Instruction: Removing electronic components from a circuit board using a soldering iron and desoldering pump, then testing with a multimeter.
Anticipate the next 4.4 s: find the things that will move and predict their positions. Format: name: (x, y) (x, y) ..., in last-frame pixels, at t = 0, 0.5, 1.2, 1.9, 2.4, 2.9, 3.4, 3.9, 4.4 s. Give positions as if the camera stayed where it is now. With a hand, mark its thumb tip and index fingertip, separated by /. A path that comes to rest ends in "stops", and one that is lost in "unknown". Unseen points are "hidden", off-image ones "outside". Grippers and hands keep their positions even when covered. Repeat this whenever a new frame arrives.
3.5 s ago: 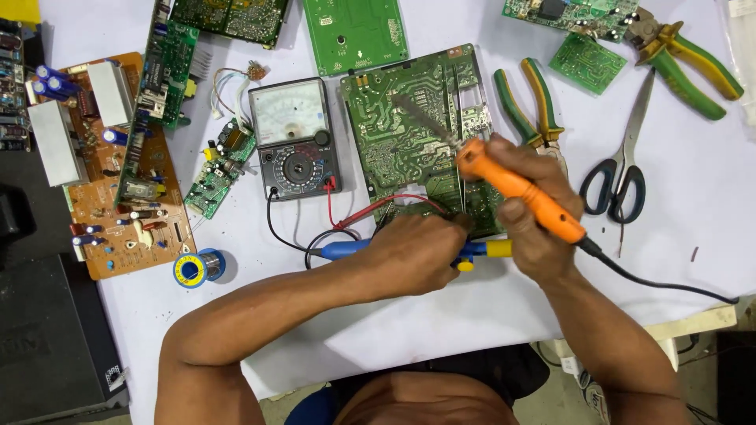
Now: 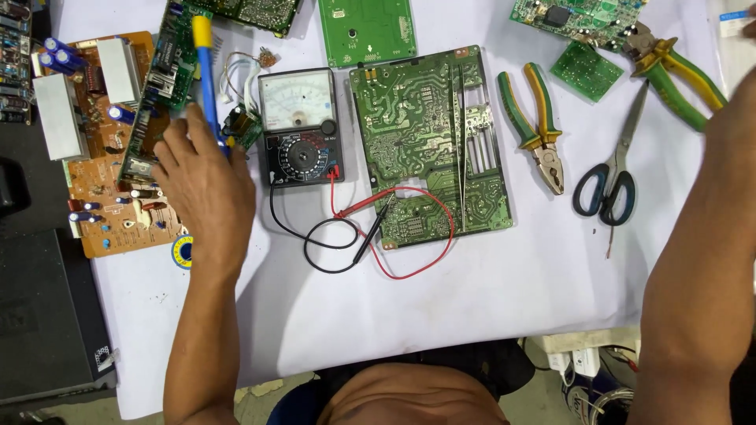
blue and yellow desoldering pump: (214, 130) (203, 154) stops
red multimeter probe: (364, 203) (346, 210) (442, 142) (424, 155) (422, 165) (423, 165) (422, 161) stops
black multimeter probe: (374, 228) (365, 234) (283, 189) (353, 193) (351, 185) (353, 184) (358, 185) (353, 189) (352, 193)
left hand: (234, 148)/(192, 107) (371, 251)/(358, 236) (319, 189)/(328, 185) (377, 181)/(379, 172) (377, 171)/(380, 161) (378, 168)/(383, 157) (380, 167)/(385, 157) (376, 170)/(381, 162) (375, 175)/(380, 172)
right hand: (699, 55)/(708, 58) (360, 208)/(358, 205) (447, 182)/(428, 130) (417, 156)/(406, 140) (408, 162)/(405, 152) (409, 160)/(408, 153) (409, 159)/(408, 151) (408, 161)/(406, 152) (400, 157)/(400, 151)

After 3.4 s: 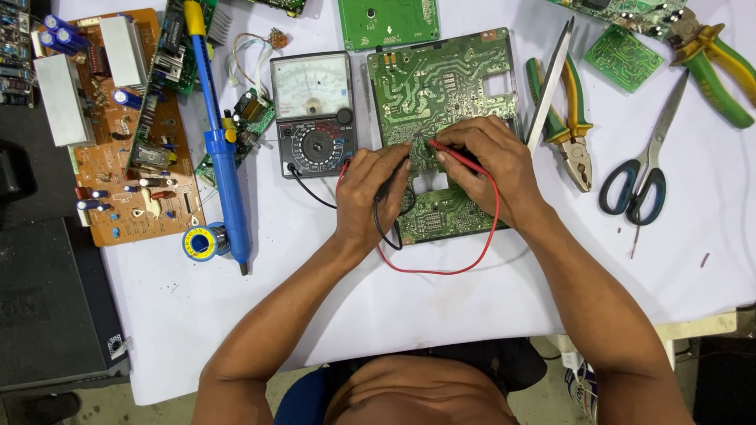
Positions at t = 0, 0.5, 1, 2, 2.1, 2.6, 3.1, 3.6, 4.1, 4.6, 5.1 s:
red multimeter probe: (452, 153) (452, 155) (449, 151) (447, 151) (447, 153) (445, 155) (444, 153) (442, 146) (441, 140) stops
left hand: (408, 160)/(414, 149) (404, 163)/(410, 155) (402, 168)/(408, 164) (401, 162)/(407, 154) (403, 162)/(409, 154) (404, 165)/(410, 157) (403, 161)/(409, 152) (402, 159)/(408, 149) (407, 150)/(412, 140) stops
right hand: (439, 151)/(438, 143) (437, 153)/(436, 143) (428, 149)/(429, 143) (428, 148)/(428, 141) (426, 150)/(425, 142) (423, 150)/(423, 144) (423, 149)/(422, 143) (424, 145)/(424, 135) (422, 137)/(424, 128) (427, 137)/(429, 129) (429, 136)/(431, 131)

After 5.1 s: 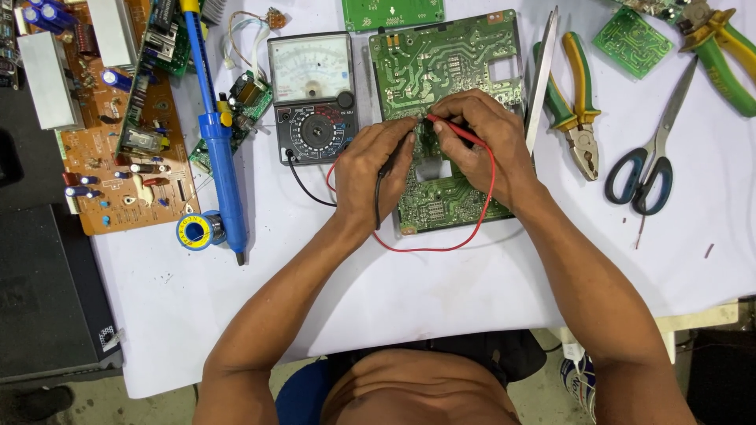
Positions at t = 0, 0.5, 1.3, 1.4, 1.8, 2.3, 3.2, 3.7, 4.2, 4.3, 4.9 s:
red multimeter probe: (451, 128) (450, 127) (451, 135) (448, 131) (451, 141) (452, 156) (448, 149) (493, 134) (492, 150) (488, 161) (494, 135)
black multimeter probe: (392, 156) (392, 155) (383, 164) (383, 164) (380, 168) (380, 181) (372, 178) (371, 182) (409, 175) (411, 173) (423, 151)
large green circuit board with cutouts: (448, 123) (448, 123) (448, 123) (448, 123) (448, 123) (448, 123) (448, 123) (448, 123) (448, 123) (448, 123) (453, 139)
left hand: (411, 135)/(418, 123) (410, 135)/(417, 122) (405, 145)/(412, 135) (405, 145)/(413, 135) (403, 150)/(413, 145) (402, 162)/(410, 153) (397, 157)/(401, 145) (401, 159)/(407, 151) (434, 156)/(442, 147) (435, 152)/(442, 143) (453, 136)/(458, 123)
right hand: (434, 123)/(436, 117) (431, 123)/(433, 116) (432, 130)/(431, 124) (430, 127)/(428, 120) (432, 141)/(432, 135) (432, 152)/(431, 146) (427, 147)/(426, 138) (471, 125)/(476, 121) (480, 138)/(485, 131) (473, 150)/(477, 142) (476, 133)/(480, 124)

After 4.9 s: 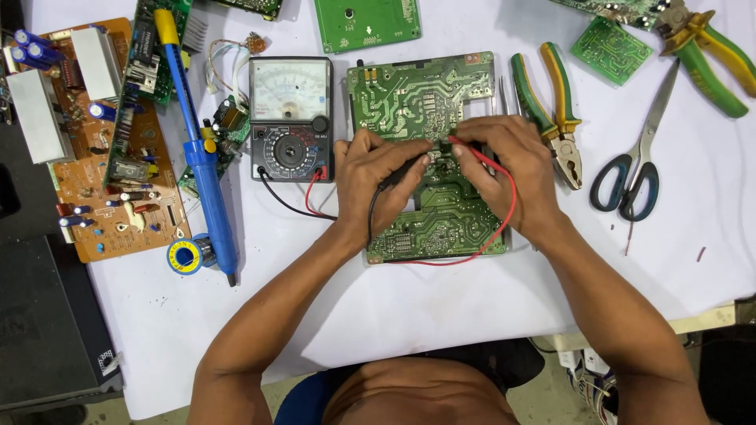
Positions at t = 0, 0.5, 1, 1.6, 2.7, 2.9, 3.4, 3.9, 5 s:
red multimeter probe: (471, 151) (473, 149) (475, 141) (474, 138) (473, 129) (472, 124) (478, 142) (482, 142) (483, 145)
left hand: (428, 155)/(432, 143) (424, 152)/(430, 141) (423, 144)/(425, 132) (421, 144)/(431, 135) (425, 133)/(431, 123) (429, 135)/(435, 123) (428, 145)/(436, 136) (430, 154)/(438, 145) (435, 157)/(445, 148)
right hand: (453, 149)/(456, 141) (453, 148)/(455, 141) (457, 139)/(459, 131) (451, 138)/(455, 130) (452, 127)/(455, 117) (451, 118)/(454, 107) (457, 141)/(457, 131) stops

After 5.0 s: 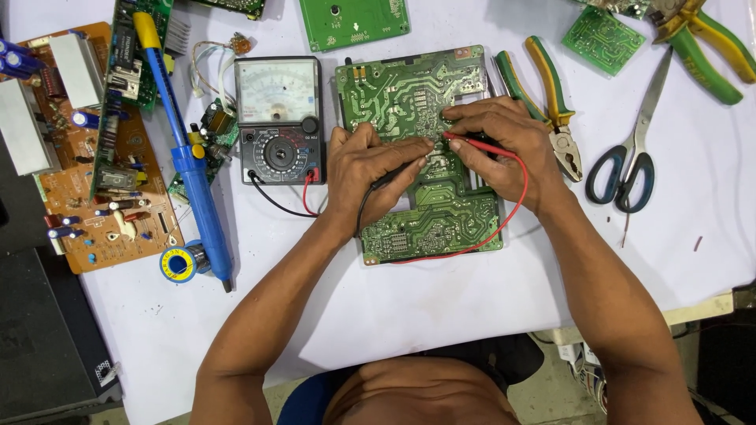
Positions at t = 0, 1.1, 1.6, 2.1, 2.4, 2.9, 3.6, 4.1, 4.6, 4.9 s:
red multimeter probe: (474, 143) (465, 141) (463, 141) (458, 139) (456, 133) (457, 132) (463, 128) (460, 139) (457, 140) (456, 134)
black multimeter probe: (389, 176) (381, 171) (380, 169) (379, 169) (380, 168) (382, 167) (380, 162) (374, 169) (375, 172) (380, 171)
left hand: (425, 157)/(435, 147) (417, 149)/(425, 141) (411, 143)/(418, 136) (411, 146)/(417, 138) (410, 146)/(418, 138) (413, 140)/(421, 135) (410, 139)/(418, 131) (406, 147)/(414, 141) stops
right hand: (448, 140)/(450, 134) (442, 141)/(442, 132) (441, 139)/(440, 129) (438, 135)/(437, 127) (437, 130)/(438, 120) (435, 127)/(435, 119) (440, 123)/(442, 115) (438, 141)/(438, 129) (434, 139)/(434, 129) (434, 132)/(436, 125)

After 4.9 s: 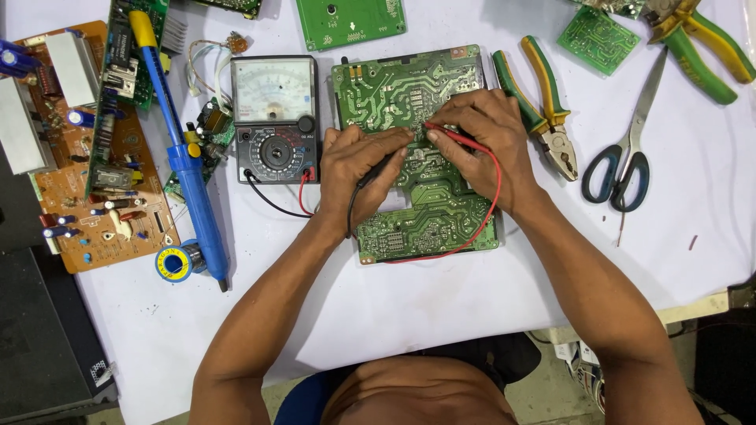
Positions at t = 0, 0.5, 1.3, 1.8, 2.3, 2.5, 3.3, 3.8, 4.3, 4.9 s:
red multimeter probe: (450, 133) (453, 130) (467, 130) (459, 130) (458, 126) (458, 122) (461, 117) (459, 113) stops
black multimeter probe: (374, 170) (374, 169) (375, 161) (384, 150) (380, 145) (382, 148) (382, 140) (383, 137) stops
left hand: (406, 147)/(413, 138) (405, 143)/(414, 134) (408, 138)/(416, 127) (413, 129)/(418, 121) (409, 121)/(416, 110) (412, 128)/(419, 118) (412, 122)/(419, 108) (411, 117)/(418, 102) stops
right hand: (429, 131)/(430, 124) (430, 130)/(430, 119) (444, 124)/(443, 114) (438, 127)/(437, 116) (435, 122)/(436, 111) (436, 115)/(437, 106) (437, 114)/(438, 101) (436, 109)/(436, 98) (432, 102)/(434, 91) (438, 100)/(436, 93)

